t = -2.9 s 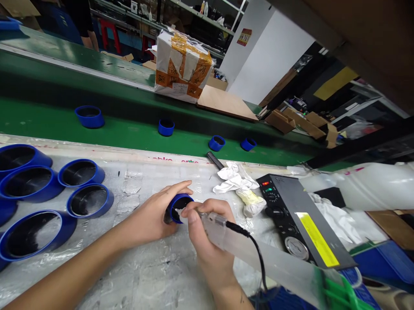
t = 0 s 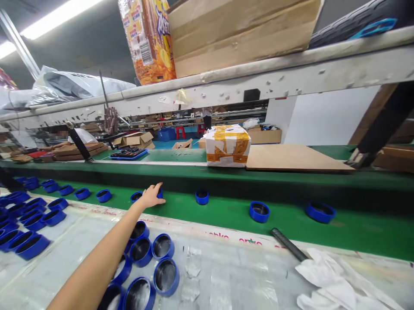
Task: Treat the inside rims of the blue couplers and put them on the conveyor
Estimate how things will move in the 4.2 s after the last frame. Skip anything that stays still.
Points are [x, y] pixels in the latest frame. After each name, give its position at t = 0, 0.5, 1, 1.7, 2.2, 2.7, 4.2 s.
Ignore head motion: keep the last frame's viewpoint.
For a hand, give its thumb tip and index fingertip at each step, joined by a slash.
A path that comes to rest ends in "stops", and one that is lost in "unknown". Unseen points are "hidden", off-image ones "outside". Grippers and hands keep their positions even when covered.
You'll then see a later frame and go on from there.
blue coupler: [158, 194] [226, 284] outside outside outside outside outside
left hand: [164, 192]/[162, 186] [234, 302]/[238, 236] outside/[258, 270] outside/[263, 277] outside/[264, 279] outside/[264, 281] outside/[273, 294]

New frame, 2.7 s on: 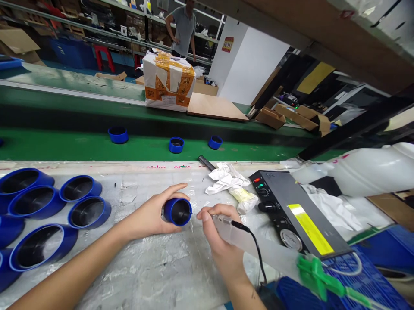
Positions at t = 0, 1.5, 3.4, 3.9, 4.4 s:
syringe glue dispenser: [264, 251] [250, 255] [267, 249] [272, 247] [277, 245]
blue coupler: [178, 211] [176, 215] [169, 205] [109, 175] [39, 140]
blue coupler: [118, 134] [118, 134] [118, 134] [118, 134] [170, 174]
left hand: [184, 228]/[188, 186] [176, 232]/[193, 190] [171, 219]/[181, 178] [88, 140]/[77, 121] [159, 189]/[172, 161]
right hand: [205, 212]/[208, 215] [182, 222]/[185, 223] [227, 213]/[233, 208] unknown

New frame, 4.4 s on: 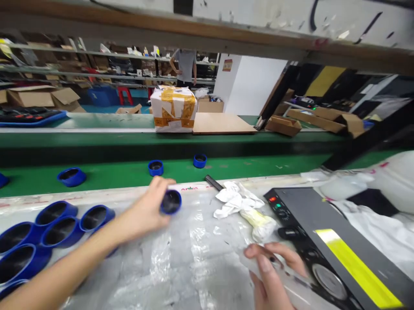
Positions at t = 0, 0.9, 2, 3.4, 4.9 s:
syringe glue dispenser: [298, 291] [300, 307] outside outside outside
blue coupler: [170, 202] [196, 255] [196, 253] [195, 256] [194, 257]
left hand: [165, 215]/[176, 185] [197, 270]/[203, 224] [199, 269]/[202, 223] [203, 275]/[206, 226] [199, 278]/[207, 227]
right hand: [257, 250]/[262, 249] [218, 242]/[224, 249] [227, 253]/[234, 261] [209, 281]/[214, 288] [207, 252]/[213, 256]

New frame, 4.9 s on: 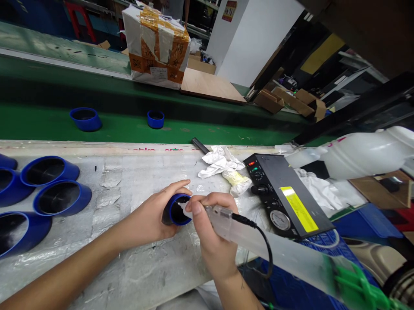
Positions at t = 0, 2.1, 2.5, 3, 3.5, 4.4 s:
syringe glue dispenser: [275, 250] hidden [279, 260] [262, 239] [268, 244] [275, 260]
blue coupler: [178, 209] outside outside outside outside hidden
blue coupler: [85, 118] [167, 222] [162, 207] [162, 207] [164, 207] [167, 209]
left hand: [181, 225]/[192, 183] [173, 237]/[190, 185] [177, 223]/[179, 185] stops

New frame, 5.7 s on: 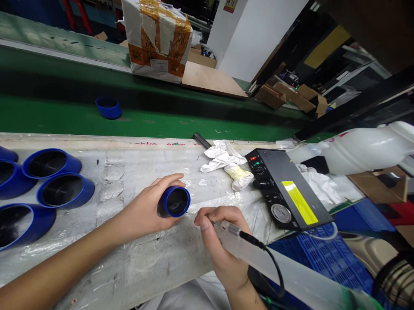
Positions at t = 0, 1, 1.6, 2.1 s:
syringe glue dispenser: [285, 271] [273, 253] [268, 238] [269, 227]
right hand: [201, 217]/[210, 221] [186, 216]/[196, 217] [182, 206]/[195, 206] [188, 197]/[200, 199]

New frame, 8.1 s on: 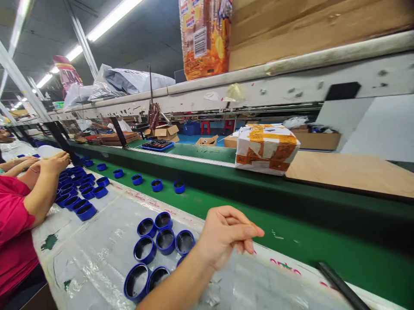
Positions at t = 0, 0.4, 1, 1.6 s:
left hand: [263, 227]/[247, 229] [238, 228]/[232, 231] [259, 271]/[236, 266] [278, 216]/[248, 240]

